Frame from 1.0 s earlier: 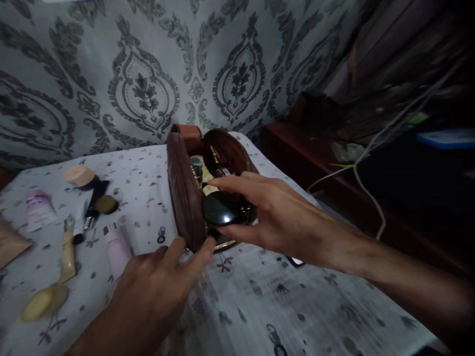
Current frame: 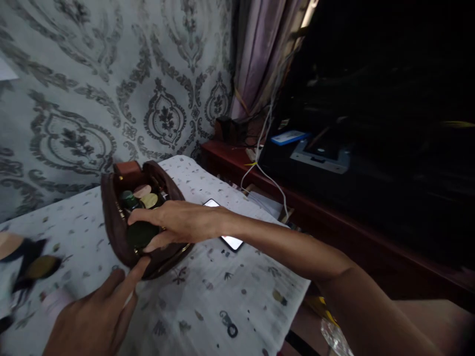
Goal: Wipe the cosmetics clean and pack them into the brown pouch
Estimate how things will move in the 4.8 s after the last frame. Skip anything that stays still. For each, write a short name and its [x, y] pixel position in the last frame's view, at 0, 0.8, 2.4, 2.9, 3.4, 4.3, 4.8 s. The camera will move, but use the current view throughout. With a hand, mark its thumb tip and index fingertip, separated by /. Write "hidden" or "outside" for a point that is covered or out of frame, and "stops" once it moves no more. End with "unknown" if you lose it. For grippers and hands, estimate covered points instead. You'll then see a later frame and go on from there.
green jar with dark green lid: [141, 233] [145, 229] [146, 223] hidden hidden [146, 237] [147, 236]
left hand: [125, 285]/[148, 259] [127, 294]/[150, 256] [131, 295]/[146, 255] [135, 295]/[148, 256] [134, 301]/[149, 256] [108, 271]/[130, 246] [119, 273]/[139, 244]
right hand: [149, 252]/[138, 236] [147, 243]/[133, 238] [132, 248]/[132, 232] [152, 233]/[142, 227] [150, 240]/[142, 234] [184, 234]/[170, 252] unknown

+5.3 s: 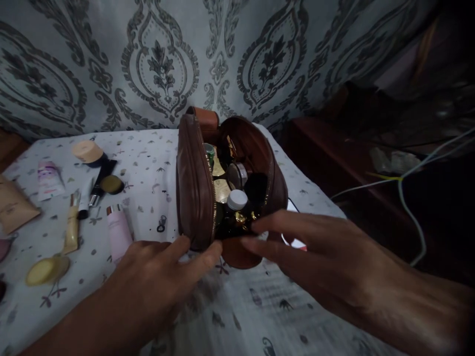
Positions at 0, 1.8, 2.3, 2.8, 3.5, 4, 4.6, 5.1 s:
green jar with dark green lid: hidden hidden [239, 199] [218, 217] [219, 217] [219, 217] hidden hidden
left hand: [181, 264]/[218, 245] [184, 290]/[201, 242] unknown

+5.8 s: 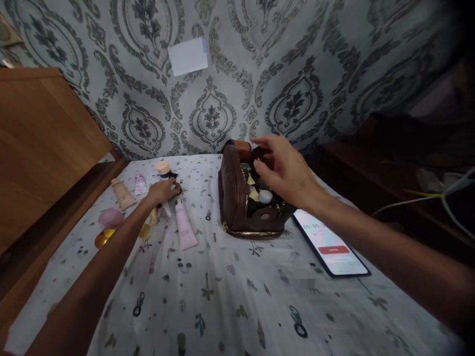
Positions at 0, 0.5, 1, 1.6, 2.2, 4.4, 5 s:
small jar with black lid: [177, 188] [168, 191] [184, 217] [190, 224] [188, 226] [168, 232] [170, 232]
white wipe: [166, 208] [146, 216] [167, 231] [184, 236] [174, 229] [154, 238] [160, 243]
left hand: [179, 191]/[177, 185] [162, 189]/[167, 200] [160, 211]/[166, 210] [180, 233]/[183, 213] [179, 227]/[174, 231] [166, 227]/[163, 227] [168, 218]/[170, 234]
right hand: [255, 166]/[246, 149] [182, 217]/[184, 197] [178, 225]/[181, 212] [178, 229]/[176, 221] [178, 231]/[178, 220] [160, 245]/[165, 223] [162, 245]/[167, 222]

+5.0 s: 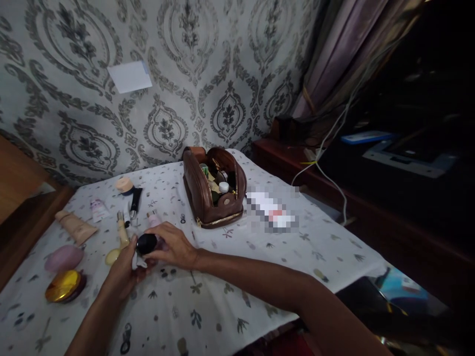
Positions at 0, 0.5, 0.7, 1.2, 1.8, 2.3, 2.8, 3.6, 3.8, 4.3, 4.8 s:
small jar with black lid: [147, 244] [147, 246] [147, 245] [153, 237] [219, 183] [233, 181] [226, 191] [217, 189] stops
white wipe: [138, 259] [136, 261] [136, 261] [136, 258] [213, 222] hidden hidden hidden hidden hidden [184, 256]
left hand: [143, 230]/[148, 247] [143, 237]/[137, 252] [144, 233]/[141, 255] [142, 237]/[139, 251] [212, 230]/[212, 201] [213, 231]/[225, 210] [199, 223]/[213, 199] [195, 219]/[207, 200] [194, 221]/[205, 201] [193, 226]/[203, 207] [174, 254]/[187, 247]
right hand: [141, 261]/[141, 235] [140, 263]/[142, 238] [141, 262]/[142, 238] [146, 249]/[149, 229] [215, 190]/[217, 176] [229, 185]/[228, 174] [226, 193]/[222, 182] [222, 194]/[207, 182] [222, 193]/[212, 178] [225, 191]/[211, 173] [212, 239]/[232, 249]

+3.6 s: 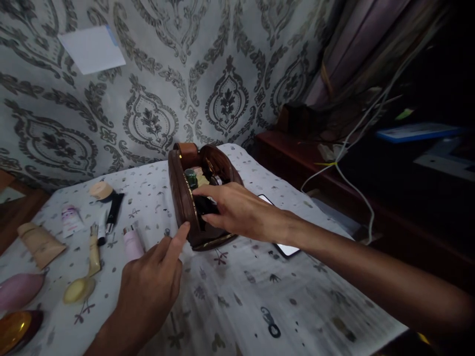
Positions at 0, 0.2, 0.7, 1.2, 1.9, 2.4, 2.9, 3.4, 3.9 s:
white wipe: hidden hidden hidden [156, 301] [45, 295] outside outside [79, 246] [132, 256]
pink tube with silver cap: [133, 244] [133, 244] [133, 244] [133, 244] [110, 270] [110, 269] [111, 270] [118, 270] [139, 262]
left hand: [169, 254]/[188, 224] [167, 257]/[184, 227] [166, 265]/[182, 235] [142, 300]/[161, 285] [26, 309]/[46, 313] outside outside [79, 243]/[85, 237] [134, 257]/[139, 241]
right hand: [208, 216]/[189, 199] [208, 215]/[197, 192] [212, 213]/[194, 185] [187, 296]/[217, 310] [117, 285]/[123, 257] [136, 275]/[127, 254] [138, 277]/[132, 257] [147, 280]/[139, 260] [150, 265]/[148, 250]

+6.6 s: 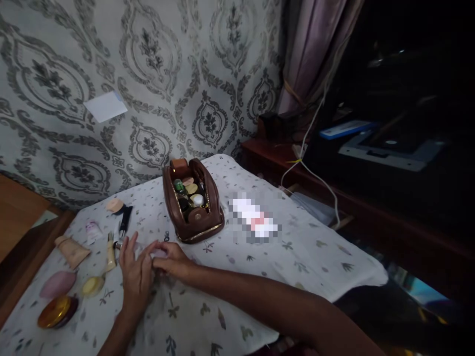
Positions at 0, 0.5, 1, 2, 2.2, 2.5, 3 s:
white wipe: hidden [114, 239] [115, 251] [129, 245] [128, 249] [147, 270] [125, 253]
pink tube with silver cap: [156, 254] [138, 247] [138, 253] [147, 259] stops
left hand: [146, 255]/[155, 243] [120, 229]/[121, 230] [110, 235]/[118, 237] [131, 240]/[127, 232] [130, 243]/[130, 240] [151, 269]/[157, 264] [125, 249]/[131, 242]
right hand: [147, 263]/[146, 253] [145, 259]/[147, 254] [149, 262]/[146, 262] [156, 278]/[152, 261] [156, 277]/[154, 261] [161, 272]/[153, 244] [156, 272]/[150, 257]

